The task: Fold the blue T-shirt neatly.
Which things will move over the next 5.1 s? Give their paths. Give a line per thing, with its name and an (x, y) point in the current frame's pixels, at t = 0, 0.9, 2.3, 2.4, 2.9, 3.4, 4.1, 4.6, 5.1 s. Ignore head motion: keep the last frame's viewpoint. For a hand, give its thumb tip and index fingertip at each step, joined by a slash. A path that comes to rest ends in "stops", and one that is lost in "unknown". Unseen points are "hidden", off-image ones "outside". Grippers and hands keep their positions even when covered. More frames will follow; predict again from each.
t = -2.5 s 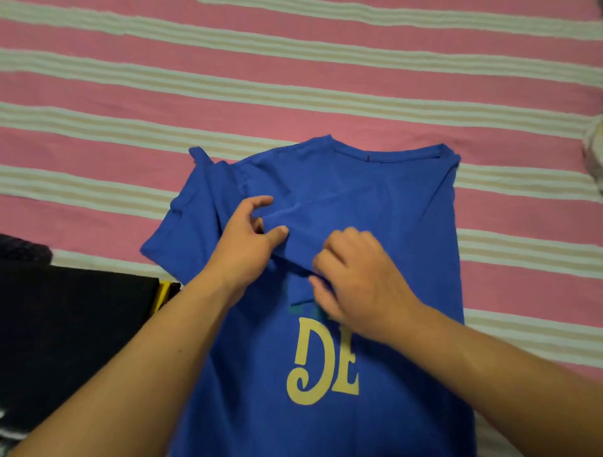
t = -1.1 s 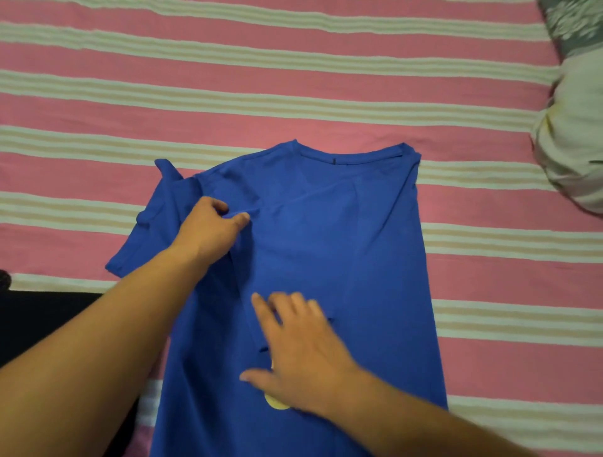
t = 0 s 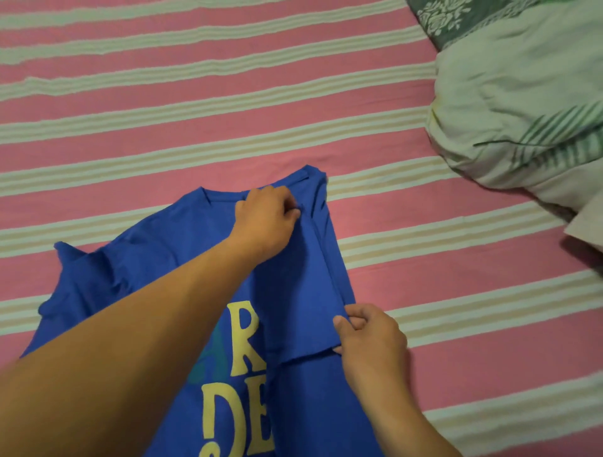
blue T-shirt: (245, 344) (238, 331) (251, 339) (253, 338) (252, 339) (254, 340) (251, 364) (223, 364) (211, 358)
left hand: (296, 207)/(293, 210) (238, 210)/(238, 223) (309, 211)/(305, 213) (316, 210)/(311, 212) (318, 205)/(319, 204) (322, 203)/(323, 203) (284, 276)/(266, 241) (61, 311)/(36, 293) (50, 346)/(31, 357)
right hand: (336, 317)/(342, 311) (308, 178)/(303, 180) (334, 313)/(356, 320) (334, 314)/(353, 320) (338, 316)/(355, 325) (341, 312)/(368, 332) (305, 263)/(313, 223) (209, 293)/(230, 245) (119, 266)/(144, 249)

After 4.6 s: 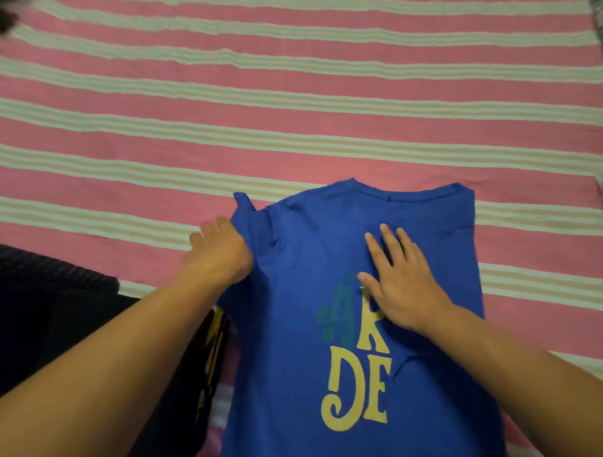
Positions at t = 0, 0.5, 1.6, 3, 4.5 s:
blue T-shirt: (353, 335) (341, 326) (318, 321) outside (437, 409)
left hand: (237, 247)/(218, 227) (217, 270)/(202, 274) (222, 265)/(207, 265) outside outside
right hand: (361, 272)/(372, 235) (289, 226)/(302, 217) (219, 214)/(223, 215) (574, 203)/(554, 217) (550, 303)/(549, 283)

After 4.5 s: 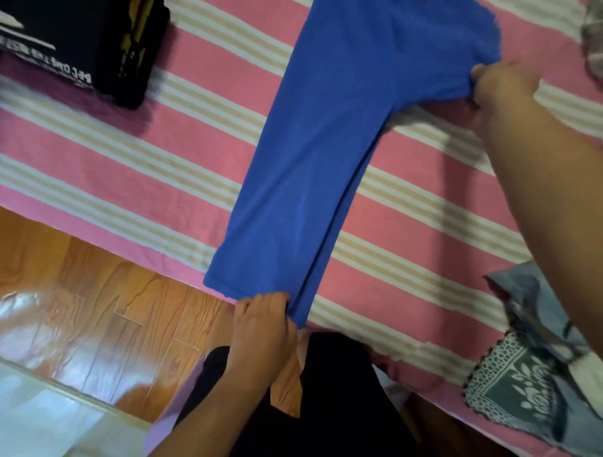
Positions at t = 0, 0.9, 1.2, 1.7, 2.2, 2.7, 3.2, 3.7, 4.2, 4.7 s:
blue T-shirt: (330, 122) (316, 149) (321, 145) (339, 120) (353, 84) (346, 83) (364, 86) (382, 73) (338, 99) (339, 97)
left hand: (285, 322)/(289, 311) (193, 306)/(200, 302) (207, 300)/(217, 286) (343, 27)/(350, 16) (371, 10)/outside outside (511, 59)/(514, 52) (497, 7)/(532, 21) outside outside
right hand: (468, 77)/(482, 68) (314, 306)/(315, 318) (306, 310)/(318, 318) (491, 33)/(510, 16) (503, 48)/(499, 71) (499, 42)/(502, 62) (444, 112)/(457, 130) (446, 129)/(460, 146) (344, 93)/(356, 102) (446, 6)/outside

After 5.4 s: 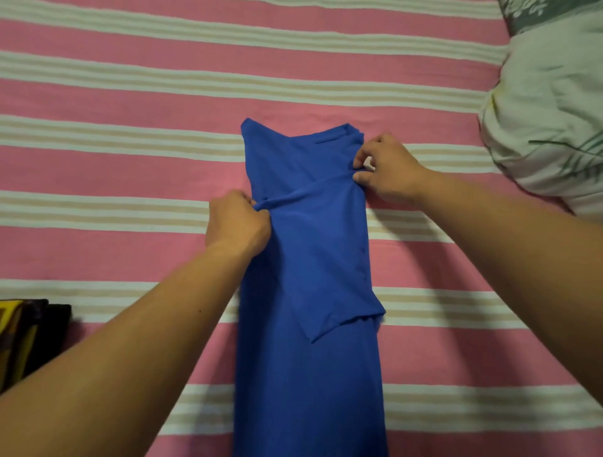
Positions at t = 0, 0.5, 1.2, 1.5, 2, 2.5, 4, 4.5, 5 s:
blue T-shirt: (306, 316) (303, 329) (308, 314) (308, 306) (307, 307) (312, 397) (311, 421) (311, 417) outside
left hand: (259, 210)/(255, 215) (263, 197)/(258, 205) (254, 196)/(249, 187) (258, 175)/(237, 170) (266, 147)/(256, 154) (228, 341)/(243, 327) outside outside outside
right hand: (357, 174)/(356, 167) (321, 321)/(319, 318) (351, 169)/(346, 161) (352, 158)/(362, 159) (336, 146)/(345, 147) (384, 351)/(377, 338) outside outside outside

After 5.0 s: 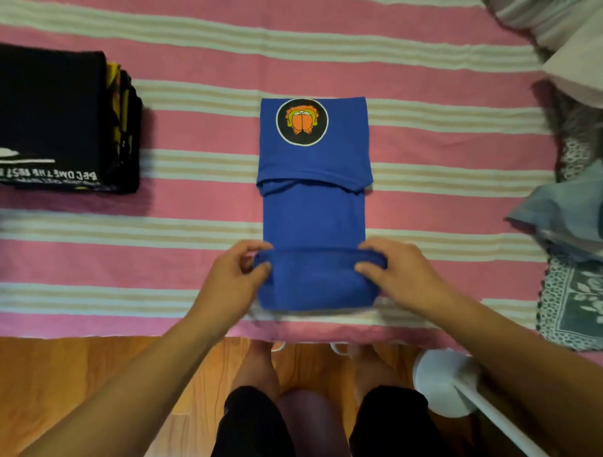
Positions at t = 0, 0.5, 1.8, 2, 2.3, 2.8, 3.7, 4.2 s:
blue T-shirt: (315, 207) (315, 197) (313, 233) (315, 234) (316, 231) (303, 238) (50, 120) (44, 120)
left hand: (267, 266)/(274, 250) (260, 211)/(257, 198) (254, 193)/(253, 177) (318, 250)/(320, 219) (309, 230)/(305, 199) (245, 225)/(250, 208) (12, 112)/(8, 63) (17, 90)/outside
right hand: (358, 264)/(354, 257) (355, 210)/(364, 191) (354, 189)/(357, 174) (341, 211)/(352, 183) (333, 221)/(347, 188) (322, 217)/(312, 217) (12, 94)/(30, 50) (73, 121)/(83, 67)

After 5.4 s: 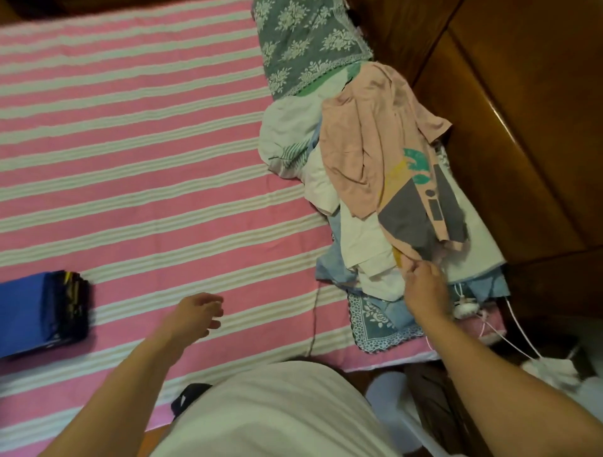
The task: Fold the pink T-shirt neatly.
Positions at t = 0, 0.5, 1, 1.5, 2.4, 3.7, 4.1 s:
pink printed T-shirt: (391, 160) (303, 197) outside outside outside outside outside
left hand: (216, 306)/(224, 304) (255, 340)/(248, 261) outside outside outside unknown
right hand: (415, 272)/(418, 268) (238, 252)/(230, 246) (21, 301)/(7, 289) outside outside (182, 135)/(181, 141) outside

